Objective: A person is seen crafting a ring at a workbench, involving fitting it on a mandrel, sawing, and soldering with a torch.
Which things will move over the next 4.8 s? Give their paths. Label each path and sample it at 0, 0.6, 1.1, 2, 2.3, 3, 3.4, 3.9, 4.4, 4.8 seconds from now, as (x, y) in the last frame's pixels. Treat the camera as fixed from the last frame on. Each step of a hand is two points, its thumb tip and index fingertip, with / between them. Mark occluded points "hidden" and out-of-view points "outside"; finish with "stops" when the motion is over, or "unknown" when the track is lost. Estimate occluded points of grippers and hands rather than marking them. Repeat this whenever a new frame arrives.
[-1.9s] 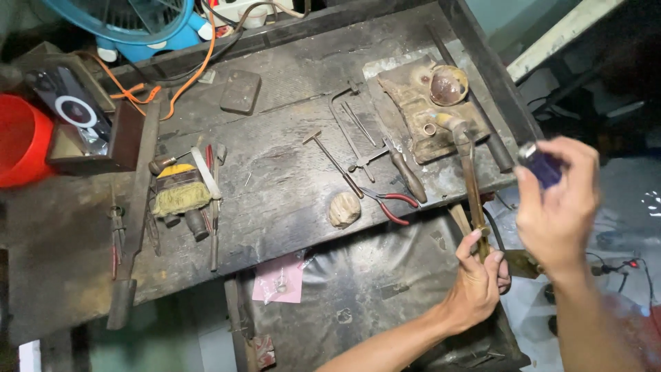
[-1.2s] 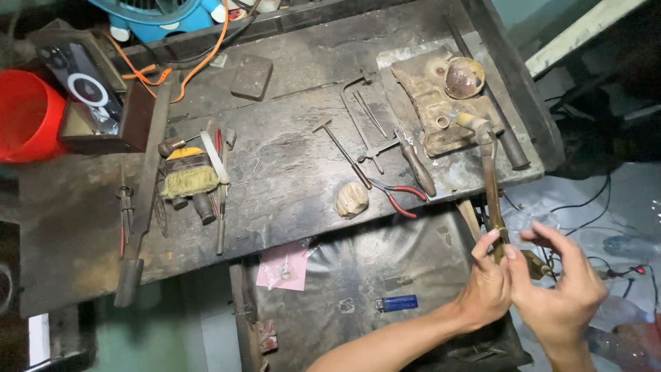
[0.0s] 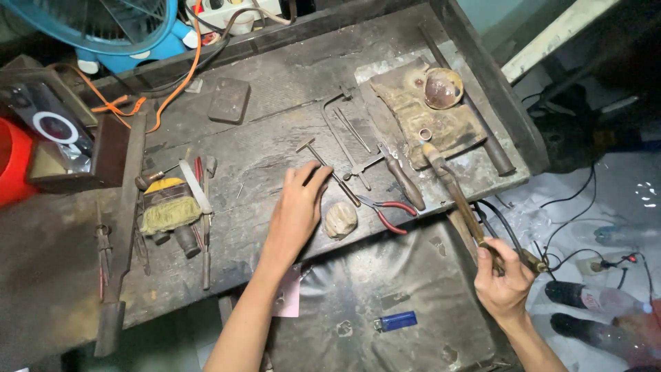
brass soldering torch: (465, 210) (463, 214) (461, 215) (452, 210) (454, 209) (473, 195) stops
left hand: (319, 186)/(329, 169) (262, 170)/(259, 164) (255, 174)/(254, 165) stops
right hand: (485, 248)/(491, 240) (482, 250)/(488, 243) (479, 248)/(486, 241) (469, 245)/(478, 240) (468, 244)/(479, 238) (492, 237)/(497, 227) stops

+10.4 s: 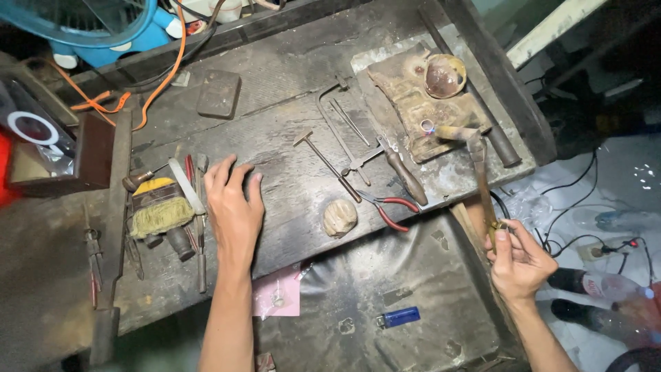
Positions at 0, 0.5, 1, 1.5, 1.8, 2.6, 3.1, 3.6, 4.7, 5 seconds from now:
left hand: (253, 175)/(250, 168) (254, 176)/(251, 168) (254, 176)/(251, 167) (323, 212)/(324, 202) (308, 201)/(310, 192) stops

